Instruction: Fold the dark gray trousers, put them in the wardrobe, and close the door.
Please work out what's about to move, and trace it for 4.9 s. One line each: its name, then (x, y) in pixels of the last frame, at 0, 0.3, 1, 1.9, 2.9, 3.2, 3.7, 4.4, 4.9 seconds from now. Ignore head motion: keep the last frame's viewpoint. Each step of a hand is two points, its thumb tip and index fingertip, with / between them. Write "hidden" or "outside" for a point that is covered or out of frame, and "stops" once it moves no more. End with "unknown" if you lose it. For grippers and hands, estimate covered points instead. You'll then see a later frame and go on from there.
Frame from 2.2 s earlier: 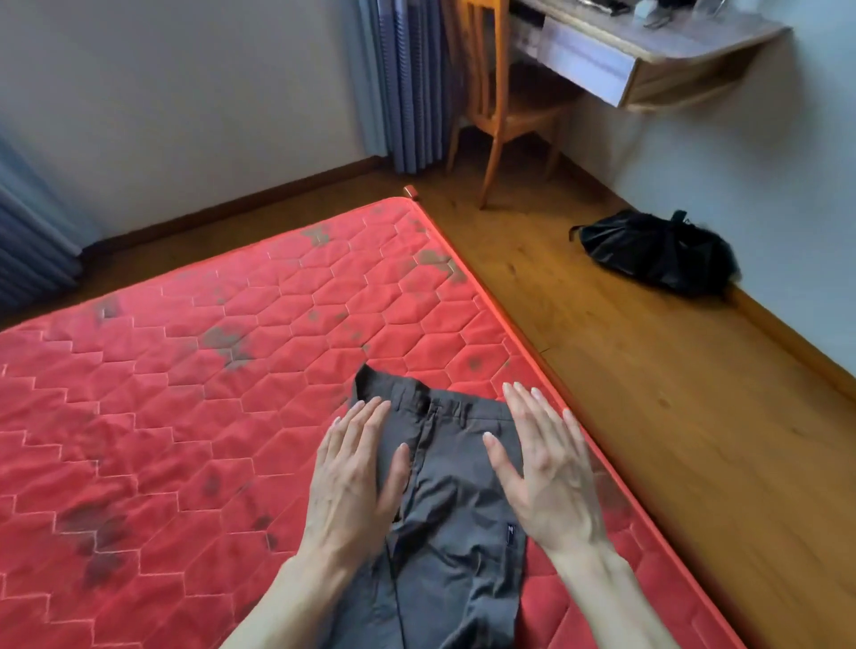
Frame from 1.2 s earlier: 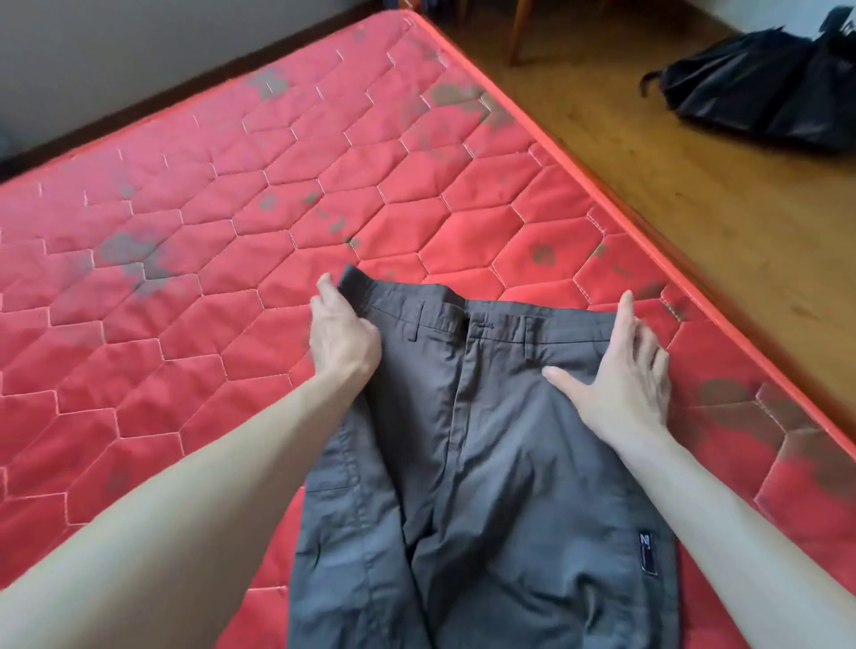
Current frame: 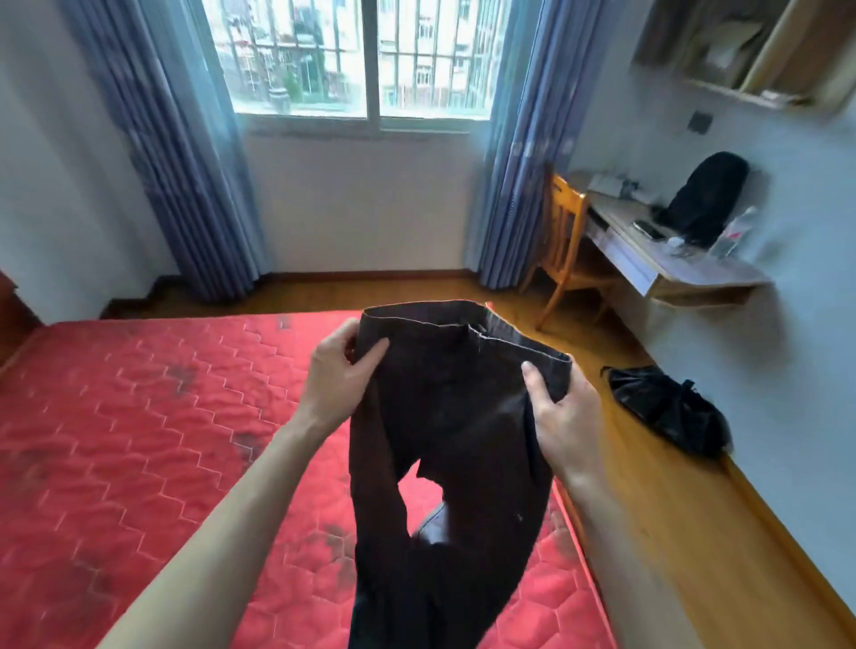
dark gray trousers: (452, 462) (430, 352) (308, 411) (260, 415) (330, 412) (328, 411) (309, 450) (299, 188) (341, 377)
left hand: (384, 344)/(386, 337) (285, 205)/(296, 207) (316, 222)/(335, 254) (165, 161)/(129, 176) (227, 223)/(202, 212) (261, 275)/(269, 262) (246, 353)/(260, 344) (235, 55)/(246, 53) (305, 413)/(317, 405)
right hand: (527, 364)/(529, 372) (546, 182)/(542, 185) (321, 257)/(336, 280) (282, 248)/(290, 229) (362, 241)/(369, 220) (359, 257)/(386, 235) (353, 357)/(350, 345) (340, 53)/(350, 77) (390, 404)/(382, 399)

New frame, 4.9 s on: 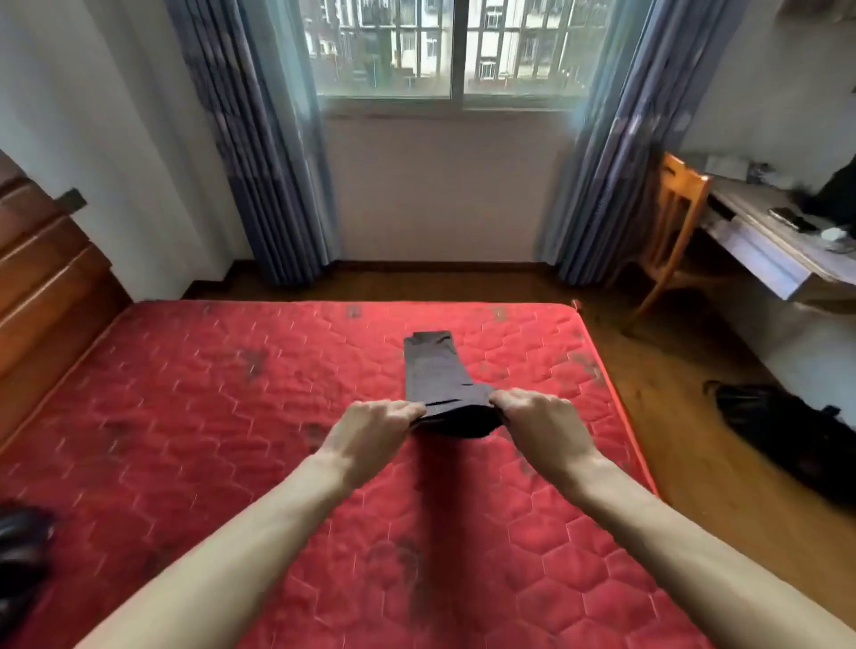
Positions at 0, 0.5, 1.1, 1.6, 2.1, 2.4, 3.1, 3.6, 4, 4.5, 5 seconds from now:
dark gray trousers: (444, 385) (448, 532) (452, 569) (455, 589) (455, 589) (455, 589) (454, 574) (453, 551) (450, 530) stops
left hand: (404, 428)/(419, 419) outside outside outside outside outside outside (421, 625)/(416, 639) (419, 636)/(410, 628) outside/(442, 608) (397, 623)/(422, 601)
right hand: (511, 427)/(504, 420) outside outside outside outside outside outside (501, 635)/outside (497, 636)/(512, 611) (467, 635)/(465, 595) outside/(487, 616)

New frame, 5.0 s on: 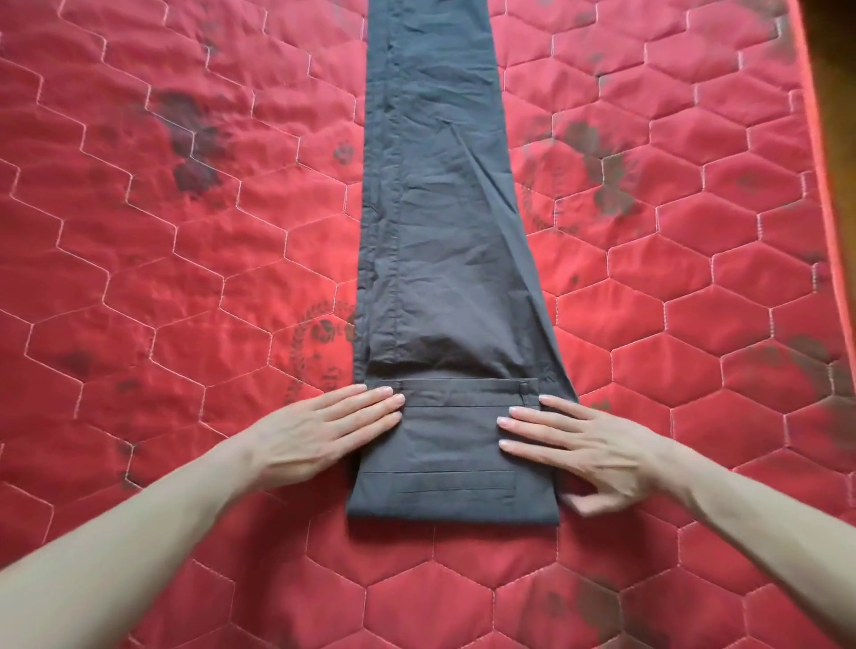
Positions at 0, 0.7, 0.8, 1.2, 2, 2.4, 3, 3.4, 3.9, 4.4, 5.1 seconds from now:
dark gray trousers: (448, 294) (452, 311) (454, 313) (443, 293) (446, 296) (447, 289) (431, 339) (426, 332) (426, 319) (426, 319) (428, 336)
left hand: (348, 434)/(394, 405) (383, 474)/(422, 401) (397, 484)/(424, 422) (380, 393)/(391, 404) (346, 405)/(398, 375) (379, 431)/(408, 372) (326, 358)/(373, 375) (342, 375)/(320, 359) (430, 411)/(426, 354) (403, 418)/(400, 349) (357, 476)/(397, 411)
right hand: (560, 482)/(506, 430) (545, 438)/(507, 403) (548, 443)/(519, 414) (548, 387)/(546, 405) (580, 394)/(523, 359) (554, 421)/(515, 369) (534, 382)/(536, 366) (531, 353)/(549, 335) (446, 376)/(459, 328) (471, 384)/(497, 322) (521, 456)/(495, 401)

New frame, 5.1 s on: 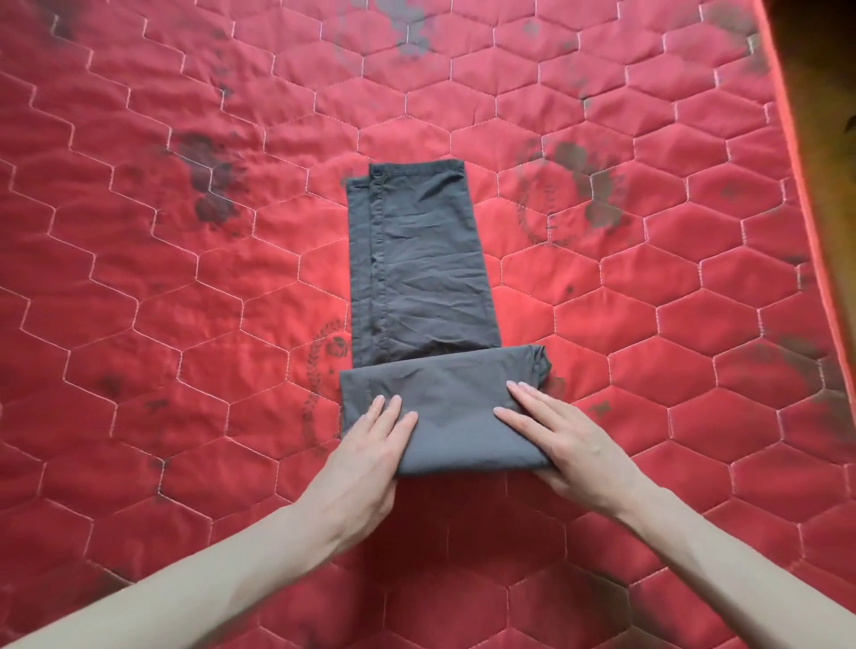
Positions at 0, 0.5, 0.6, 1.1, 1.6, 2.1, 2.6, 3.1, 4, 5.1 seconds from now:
dark gray trousers: (435, 348) (425, 372) (421, 365) (420, 363) (422, 361) (414, 348) (403, 337) (390, 349) hidden hidden
left hand: (374, 482)/(408, 419) (354, 399)/(360, 391) (368, 409)/(365, 384) (392, 468)/(405, 391) (383, 440)/(411, 393) (342, 348)/(331, 344) (368, 350)/(345, 350) (347, 390)/(352, 355) unknown
right hand: (526, 457)/(500, 406) (507, 399)/(504, 381) (490, 372)/(501, 366) (463, 452)/(471, 376) (511, 435)/(483, 386) (477, 312)/(499, 301) (455, 311)/(486, 309) (454, 324)/(486, 301) unknown

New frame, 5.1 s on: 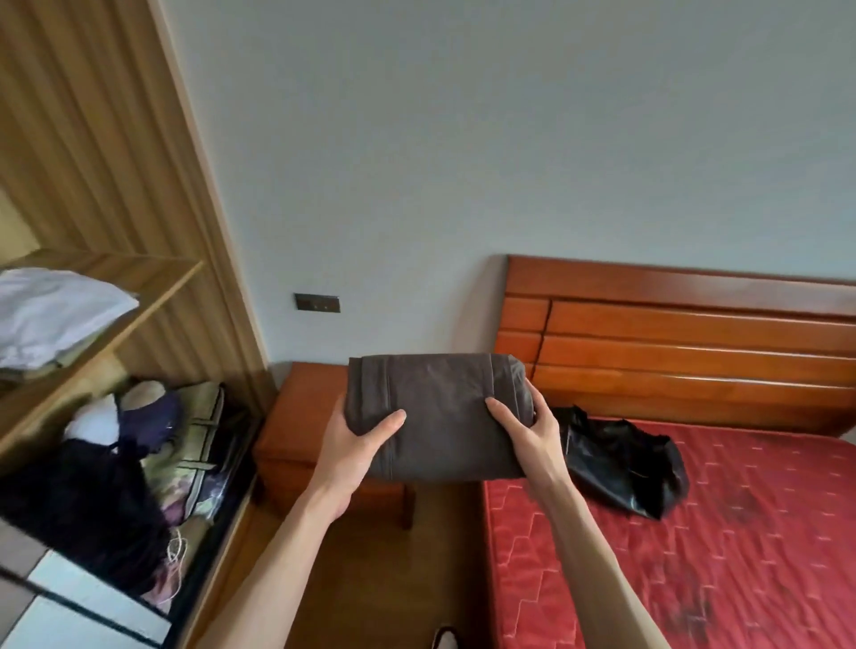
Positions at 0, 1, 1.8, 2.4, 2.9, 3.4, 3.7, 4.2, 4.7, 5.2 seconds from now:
dark gray trousers: (437, 416) (209, 302) (27, 275) (13, 296) (19, 296) stops
left hand: (408, 411)/(379, 384) (174, 307)/(137, 310) outside outside outside outside outside outside outside outside
right hand: (486, 403)/(510, 377) (240, 274)/(248, 257) (59, 247)/(70, 229) (31, 267)/(43, 251) (23, 276)/(17, 263) (28, 262)/(24, 247) (27, 258)/(18, 236) outside outside outside

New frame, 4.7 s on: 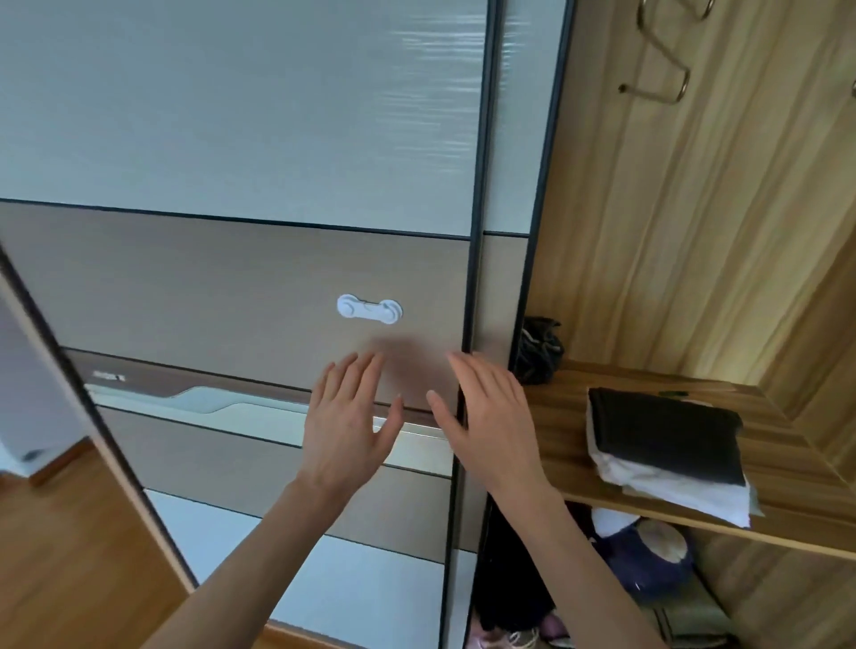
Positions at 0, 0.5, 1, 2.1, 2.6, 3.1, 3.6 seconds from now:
sliding wardrobe door with white latch: (254, 314) (210, 297) (227, 292) (459, 324) (590, 345) (676, 351) (687, 356)
left hand: (395, 397)/(375, 359) (348, 356)/(333, 305) (386, 372)/(367, 308) (438, 377)/(448, 325) (478, 400)/(470, 331) (545, 414)/(543, 343) (552, 407)/(552, 347)
right hand: (436, 390)/(455, 354) (356, 343)/(364, 308) (400, 341)/(405, 308) (582, 372)/(624, 330) (621, 398)/(696, 347) (700, 413)/(789, 358) (722, 411)/(805, 368)

